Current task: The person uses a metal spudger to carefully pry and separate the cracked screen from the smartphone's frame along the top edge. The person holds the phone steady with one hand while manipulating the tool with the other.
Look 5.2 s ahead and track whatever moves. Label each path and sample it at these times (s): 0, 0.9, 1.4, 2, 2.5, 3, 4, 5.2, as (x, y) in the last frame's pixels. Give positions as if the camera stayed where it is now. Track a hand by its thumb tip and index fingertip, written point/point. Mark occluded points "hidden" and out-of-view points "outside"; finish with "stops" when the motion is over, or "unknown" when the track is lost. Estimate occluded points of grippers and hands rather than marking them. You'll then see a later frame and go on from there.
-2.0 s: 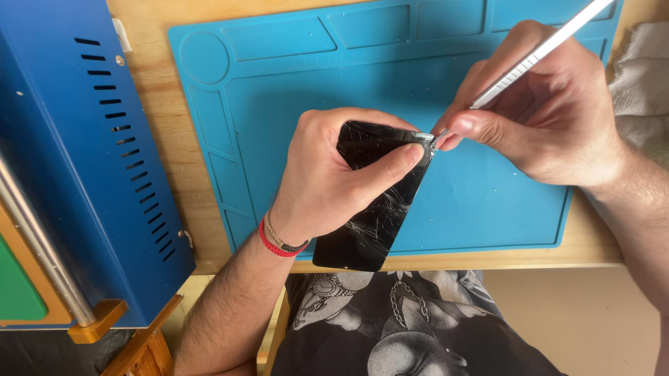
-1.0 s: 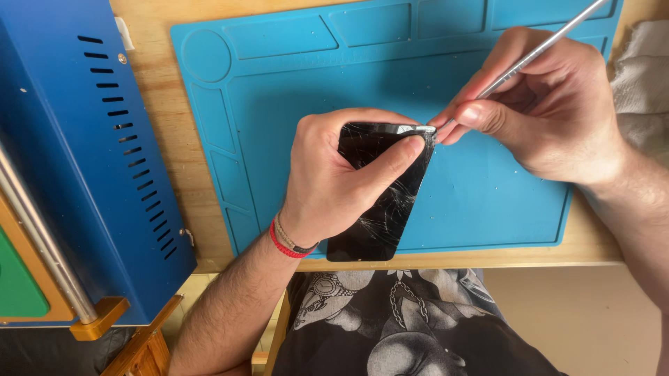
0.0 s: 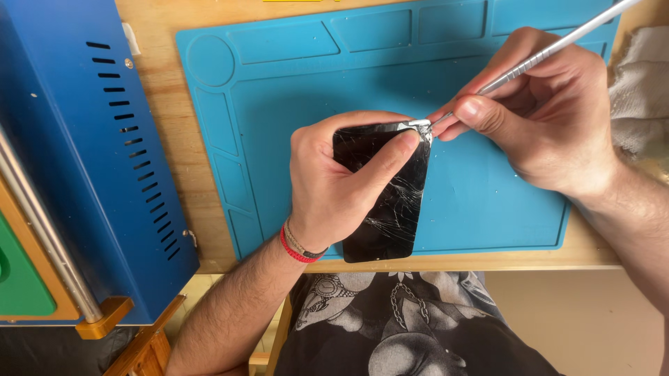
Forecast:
right hand: (456, 107)/(468, 102) (454, 110)/(459, 110) (458, 108)/(471, 103) (452, 111)/(467, 106) (461, 104)/(474, 99) (453, 114)/(467, 109) (455, 118)/(470, 111) (454, 119)/(465, 116)

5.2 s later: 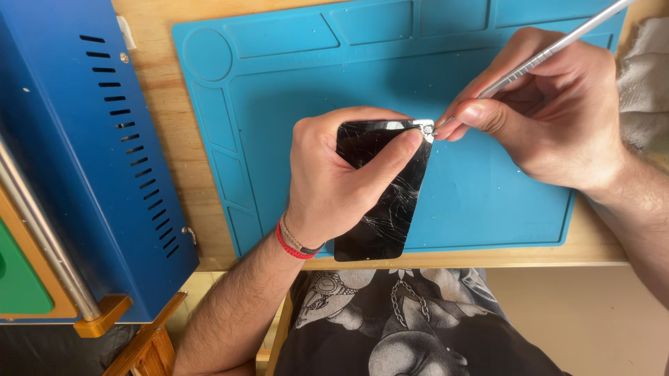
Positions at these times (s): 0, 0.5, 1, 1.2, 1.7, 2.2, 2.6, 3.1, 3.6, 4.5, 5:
silver scalpel-like metal spudger: (533, 63) (532, 64) (534, 64) (534, 63) (532, 63) (532, 58) (533, 55) (551, 65) (481, 114) (455, 24) (530, 5)
right hand: (456, 112)/(468, 109) (460, 113)/(471, 108) (458, 115)/(463, 115) (459, 119)/(464, 116) (456, 116)/(462, 114) (459, 110)/(474, 104) (461, 110)/(473, 103) (463, 50)/(466, 42) (448, 71)/(442, 64) (454, 43)/(459, 29) outside/(525, 1)

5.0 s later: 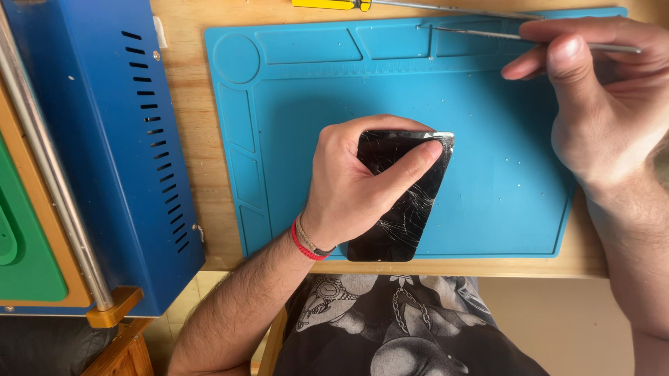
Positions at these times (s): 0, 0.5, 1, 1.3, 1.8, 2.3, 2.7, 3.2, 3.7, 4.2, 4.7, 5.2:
cracked black smartphone: (395, 195) (395, 196) (399, 197) (400, 196) (405, 199) (408, 200) (401, 191) (400, 191) (397, 193) (396, 196) (399, 193) (403, 192)
silver scalpel-like metal spudger: (533, 40) (511, 115) (624, 123) (611, 97) (655, 79) (574, 77) (541, 73) (561, 72) (559, 78) (546, 79) (557, 74) (545, 71)
left hand: (439, 146)/(436, 144) (440, 145)/(440, 144) (442, 145)/(441, 142) (443, 145)/(443, 141) (450, 152)/(454, 145) (446, 150)/(458, 147) (439, 142)/(442, 137) (441, 138)/(447, 136) (437, 140)/(435, 138) (440, 142)/(437, 142) (434, 135)/(433, 134) (432, 134)/(437, 133)
right hand: (554, 30)/(528, 35) (526, 122)/(506, 131) outside/(665, 122) outside/(636, 35) outside (549, 95)/(549, 87) (502, 113)/(506, 104) (479, 122)/(495, 107) (467, 132)/(488, 122) (470, 137)/(480, 126) (465, 129)/(488, 118) (465, 127)/(482, 120)

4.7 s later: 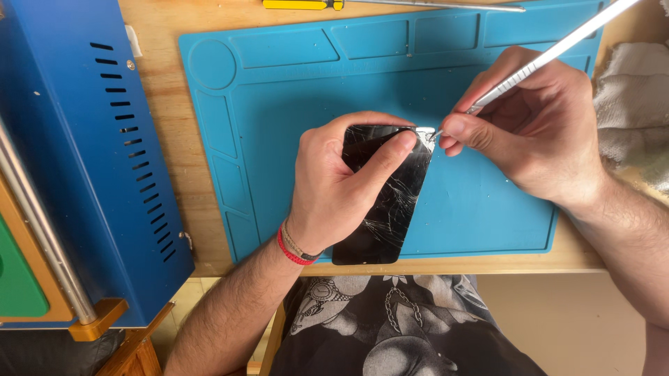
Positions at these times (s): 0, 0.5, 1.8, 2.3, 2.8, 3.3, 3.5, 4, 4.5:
silver scalpel-like metal spudger: (533, 67) (521, 65) (545, 61) (548, 62) (501, 90) (485, 118) (522, 101) (567, 58) (552, 60)
right hand: (445, 127)/(467, 115) (445, 125)/(461, 117) (446, 114)/(467, 110) (449, 128)/(465, 117) (446, 67)/(441, 57) (442, 79)/(433, 79) (457, 78)/(456, 62) (472, 118)/(494, 91) (455, 123)/(479, 99)

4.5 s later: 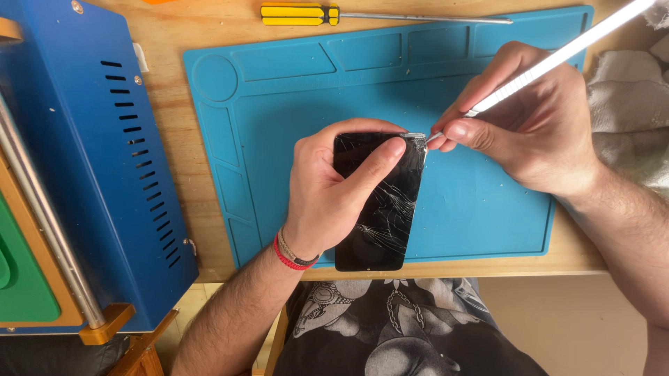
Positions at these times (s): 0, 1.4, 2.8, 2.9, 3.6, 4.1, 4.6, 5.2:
silver scalpel-like metal spudger: (537, 71) (522, 74) (509, 75) (509, 75) (514, 74) (520, 74) (525, 76) (526, 78)
right hand: (448, 131)/(470, 108) (440, 138)/(456, 122) (443, 141)/(459, 129) (443, 139)/(460, 130) (444, 143)/(456, 133) (440, 135)/(460, 127) stops

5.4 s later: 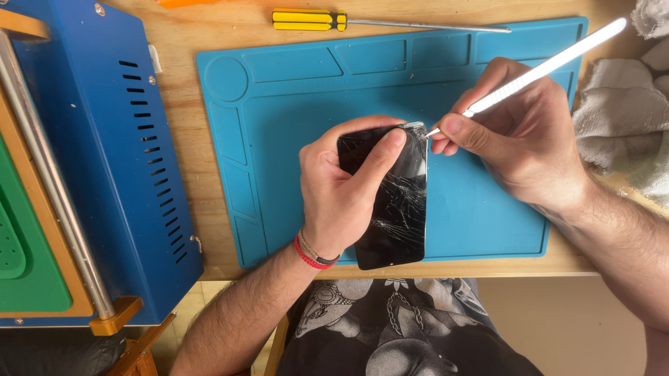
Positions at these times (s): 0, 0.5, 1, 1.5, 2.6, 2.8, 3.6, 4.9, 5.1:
silver scalpel-like metal spudger: (525, 80) (524, 82) (523, 80) (531, 74) (527, 82) (522, 94) (527, 83) stops
left hand: (398, 134)/(400, 129) (396, 133)/(395, 125) (403, 137)/(403, 129) (400, 134)/(402, 129) (399, 134)/(402, 129) (400, 132)/(401, 124) (405, 139)/(409, 136) (411, 148)/(410, 144) (411, 146)/(411, 144)
right hand: (444, 124)/(462, 119) (442, 118)/(465, 114) (443, 123)/(459, 121) (452, 118)/(471, 113) (446, 125)/(466, 119) (441, 138)/(461, 129) (442, 131)/(464, 121) (448, 141)/(460, 132) (445, 138)/(460, 130)

